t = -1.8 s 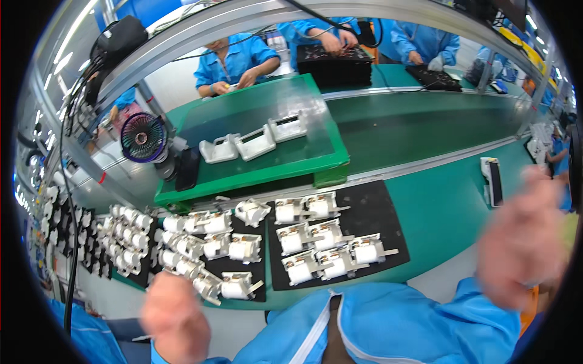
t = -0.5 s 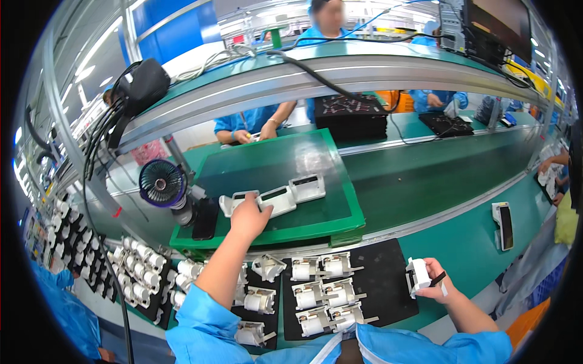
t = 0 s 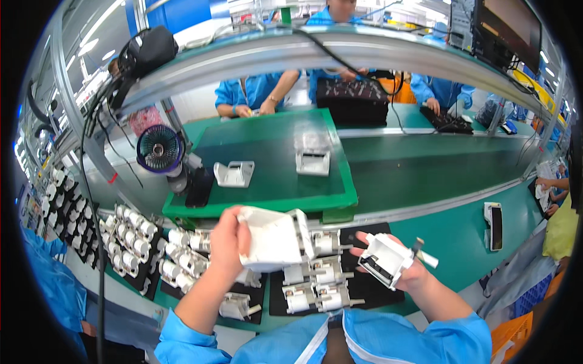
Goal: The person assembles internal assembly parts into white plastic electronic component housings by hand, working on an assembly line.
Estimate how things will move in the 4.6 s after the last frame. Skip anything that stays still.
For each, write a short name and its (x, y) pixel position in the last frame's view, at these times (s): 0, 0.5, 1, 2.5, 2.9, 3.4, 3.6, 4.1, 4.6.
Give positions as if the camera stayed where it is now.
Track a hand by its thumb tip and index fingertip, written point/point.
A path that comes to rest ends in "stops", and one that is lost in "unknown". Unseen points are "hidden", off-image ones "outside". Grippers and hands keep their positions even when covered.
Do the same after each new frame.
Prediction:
white plastic housing: (273, 239) (309, 293) (307, 295) (312, 299) (325, 292) (333, 287) stops
white inner assembly with ribbon cables: (386, 259) (358, 295) (372, 282) (333, 304) (323, 316) (323, 314) (320, 317) (313, 320) (320, 318)
left hand: (243, 221)/(245, 211) (293, 321)/(280, 262) (300, 332)/(289, 270) (321, 333)/(311, 280) (319, 334)/(311, 284) (317, 332)/(308, 284) (317, 334)/(306, 284) (300, 308)/(308, 289) (320, 338)/(305, 286)
right hand: (403, 273)/(372, 234) (378, 308)/(340, 276) (402, 297)/(362, 258) (340, 325)/(339, 288) (339, 332)/(331, 299) (339, 330)/(334, 301) (337, 332)/(330, 302) (332, 333)/(322, 307) (338, 332)/(328, 304)

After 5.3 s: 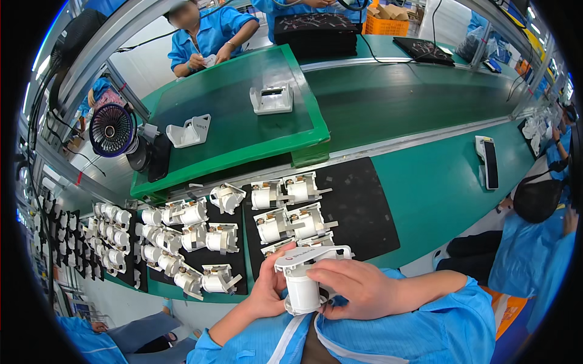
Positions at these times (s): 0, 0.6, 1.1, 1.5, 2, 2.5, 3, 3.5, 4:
white plastic housing: (308, 259) (312, 263) (311, 260) (308, 258) (311, 259) (308, 261) (307, 280) (302, 284) (302, 286)
right hand: (327, 306)/(310, 272) (326, 310)/(306, 278) (325, 311)/(307, 280) (323, 309)/(304, 278) (324, 306)/(309, 273) (322, 304)/(308, 274) (322, 295)/(303, 262) (312, 304)/(294, 271) (310, 308)/(293, 276)

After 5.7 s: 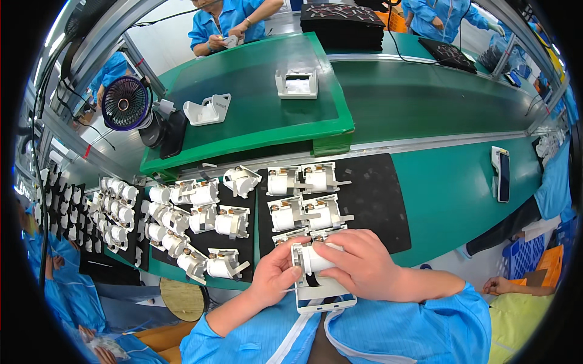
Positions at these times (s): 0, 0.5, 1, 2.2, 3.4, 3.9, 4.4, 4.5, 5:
white plastic housing: (322, 287) (324, 288) (318, 278) (376, 188) (375, 173) stops
white inner assembly with ribbon cables: (318, 258) (319, 260) (312, 255) (373, 175) (379, 163) stops
white plastic housing: (297, 85) (297, 85) (297, 85) (297, 85) (297, 81) (282, 228) (269, 265) (267, 265) (231, 259)
left hand: (301, 270)/(306, 238) (303, 268)/(305, 238) (309, 272)/(305, 242) (263, 258)/(227, 214) (286, 255)/(271, 223) (294, 274)/(267, 199) (222, 289)/(277, 224) (216, 286)/(277, 223) (192, 271)/(233, 223)
right hand: (325, 275)/(319, 246) (326, 274)/(318, 251) (317, 267)/(308, 245) (378, 183)/(382, 156) (314, 76)/(295, 71) (283, 266)/(271, 238) (362, 220)/(355, 204) (364, 216)/(358, 201) (338, 175)/(322, 167)

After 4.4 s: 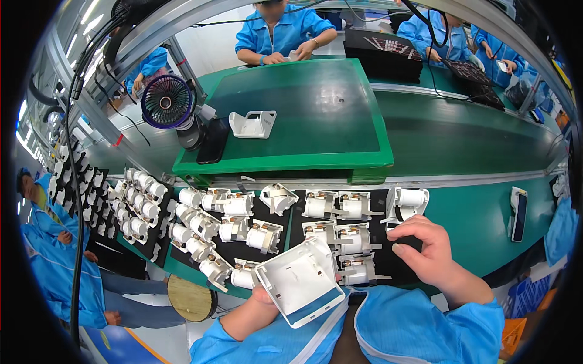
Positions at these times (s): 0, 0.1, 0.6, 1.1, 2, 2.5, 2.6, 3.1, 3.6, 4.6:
white plastic housing: (300, 282) (299, 282) (261, 272) (264, 267) (319, 282) (329, 276) (330, 275) (328, 273) (330, 277) (345, 262)
white inner assembly with ribbon cables: (354, 206) (354, 206) (354, 206) (358, 206) (392, 242) (395, 248) (394, 251) (353, 273) (352, 278) (333, 290)
left hand: (252, 300)/(312, 245) (248, 297)/(312, 243) (221, 278)/(268, 239) (247, 253)/(271, 241) (296, 299)/(318, 251) (307, 299)/(323, 245) (306, 299)/(322, 245) (337, 305)/(324, 240) (339, 307)/(327, 243) (333, 305)/(323, 252)
right hand: (394, 250)/(390, 235) (395, 247)/(393, 233) (374, 205)/(360, 196) (363, 209)/(350, 203) (418, 246)/(379, 222) (417, 264)/(390, 218) (413, 272)/(387, 222) (358, 297)/(360, 249) (357, 298)/(361, 255) (353, 309)/(346, 278)

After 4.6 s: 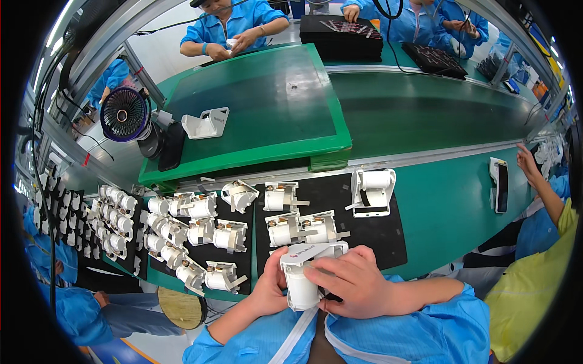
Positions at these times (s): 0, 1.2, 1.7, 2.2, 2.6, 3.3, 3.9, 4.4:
white plastic housing: (310, 256) (293, 274) (314, 260) stops
white inner assembly with ribbon cables: (302, 286) (307, 272) (300, 278) (303, 278) (306, 283) (301, 287) stops
right hand: (326, 303)/(308, 273) (325, 293)/(315, 256) (316, 299)/(309, 260) (321, 298)/(313, 258) (326, 299)/(314, 263) (320, 306)/(309, 271) stops

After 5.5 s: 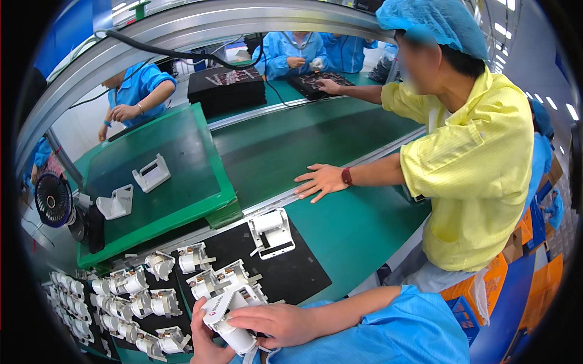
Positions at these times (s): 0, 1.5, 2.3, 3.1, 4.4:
white inner assembly with ribbon cables: (237, 334) (240, 334) (240, 335) (238, 336) (214, 305)
left hand: (248, 343)/(203, 309) (238, 331)/(223, 300) (260, 346)/(216, 304) (250, 339)/(221, 301) (232, 327)/(205, 282)
right hand: (261, 341)/(230, 320) (264, 342)/(236, 318) (263, 345)/(235, 321) (263, 343)/(233, 321) (242, 321)/(221, 299)

